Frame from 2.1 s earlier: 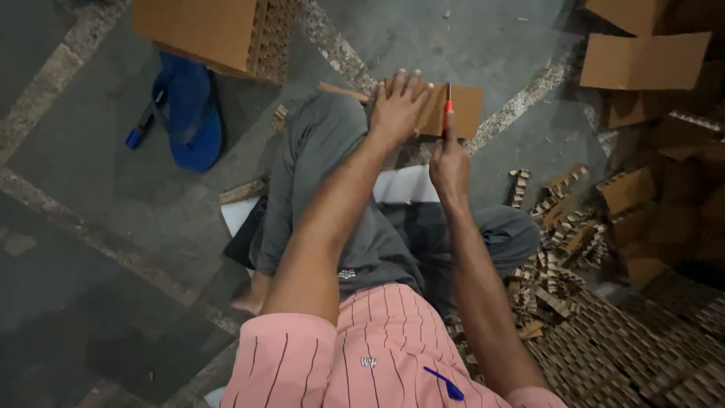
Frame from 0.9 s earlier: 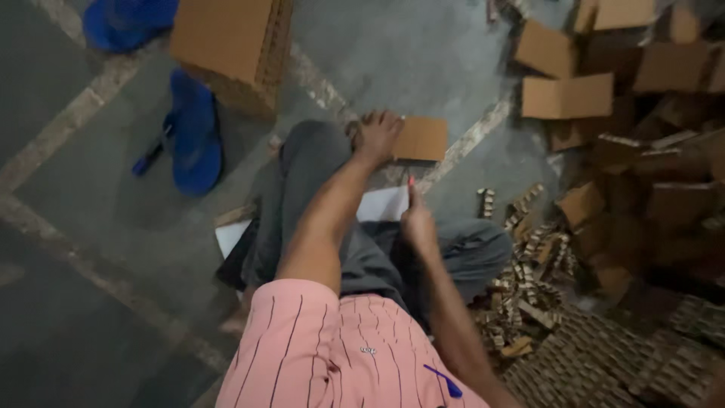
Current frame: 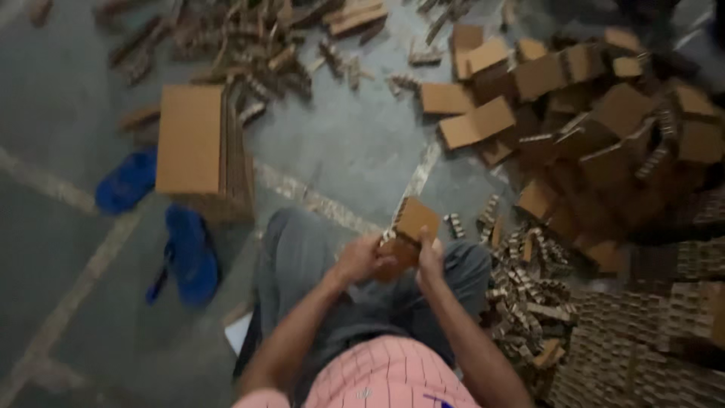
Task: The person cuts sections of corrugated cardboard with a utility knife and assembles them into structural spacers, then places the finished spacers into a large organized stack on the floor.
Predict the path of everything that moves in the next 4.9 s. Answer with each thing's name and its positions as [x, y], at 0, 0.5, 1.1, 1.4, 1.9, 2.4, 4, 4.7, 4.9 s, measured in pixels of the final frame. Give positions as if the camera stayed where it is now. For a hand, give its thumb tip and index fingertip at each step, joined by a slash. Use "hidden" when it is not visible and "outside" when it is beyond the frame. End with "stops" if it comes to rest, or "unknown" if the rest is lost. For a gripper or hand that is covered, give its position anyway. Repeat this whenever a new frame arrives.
small honeycomb cardboard piece: [406, 238] [411, 250] [408, 257] [408, 246] [395, 235] [398, 240] hidden hidden hidden
orange utility knife: [327, 303] [315, 335] stops
left hand: [392, 262]/[387, 240] [404, 270]/[397, 256] [403, 262]/[395, 248] [403, 262]/[396, 237] [393, 251]/[389, 233] [398, 260]/[399, 245] [169, 392]/[155, 395] outside outside
right hand: [427, 230]/[421, 227] [431, 249]/[422, 244] [411, 249]/[433, 233] [419, 248]/[413, 245] [401, 242]/[415, 230] [420, 225]/[418, 226] [392, 227]/[396, 222] [358, 221]/[365, 217] [359, 221]/[362, 216]

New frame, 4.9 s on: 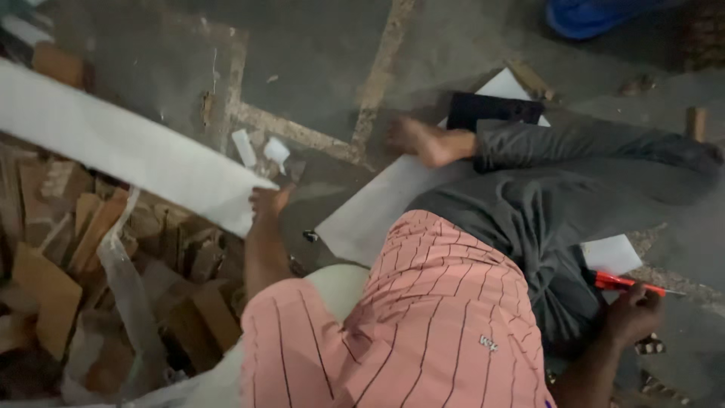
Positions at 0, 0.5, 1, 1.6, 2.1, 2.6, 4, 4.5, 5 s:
long white foam strip: [113, 145] [233, 93] [220, 66] [220, 66] [185, 49] [213, 84] [272, 72] stops
blue flip-flop: [600, 11] [600, 11] [600, 11] [600, 11] [600, 11] [600, 11] [600, 11] [555, 14] [488, 3]
left hand: [295, 190]/[253, 188] [381, 98]/[382, 84] [453, 157]/[449, 151] [412, 115]/[409, 98] [394, 91]/[391, 59] [361, 82]/[345, 60] [465, 68]/[458, 56] [455, 76]/[464, 51] [395, 92]/[400, 84]
right hand: [645, 284]/[648, 287] [646, 302]/[647, 308] [642, 260]/[638, 270] [655, 295]/[644, 298] [665, 296]/[649, 299] [636, 285]/[630, 290] [563, 288]/[567, 291] [575, 292]/[578, 293] [576, 284]/[579, 284]

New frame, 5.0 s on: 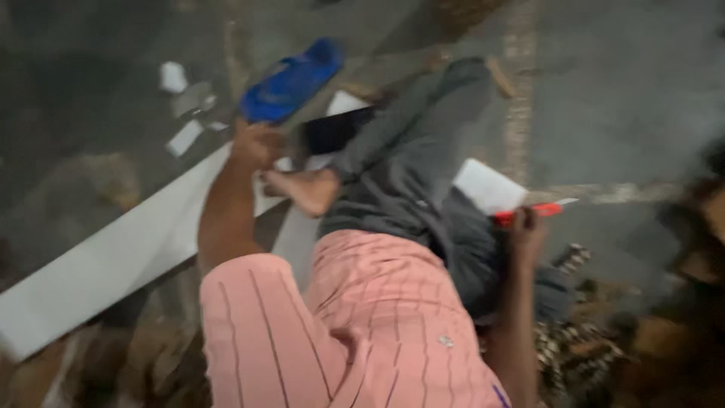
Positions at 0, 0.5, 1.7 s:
long white foam strip: [125, 255] [186, 185] [121, 179]
left hand: [278, 157]/[279, 147] [262, 132]/[249, 106] [229, 129]/[201, 100]
right hand: [517, 210]/[519, 208] [504, 217]/[505, 214] [499, 213]/[499, 211]

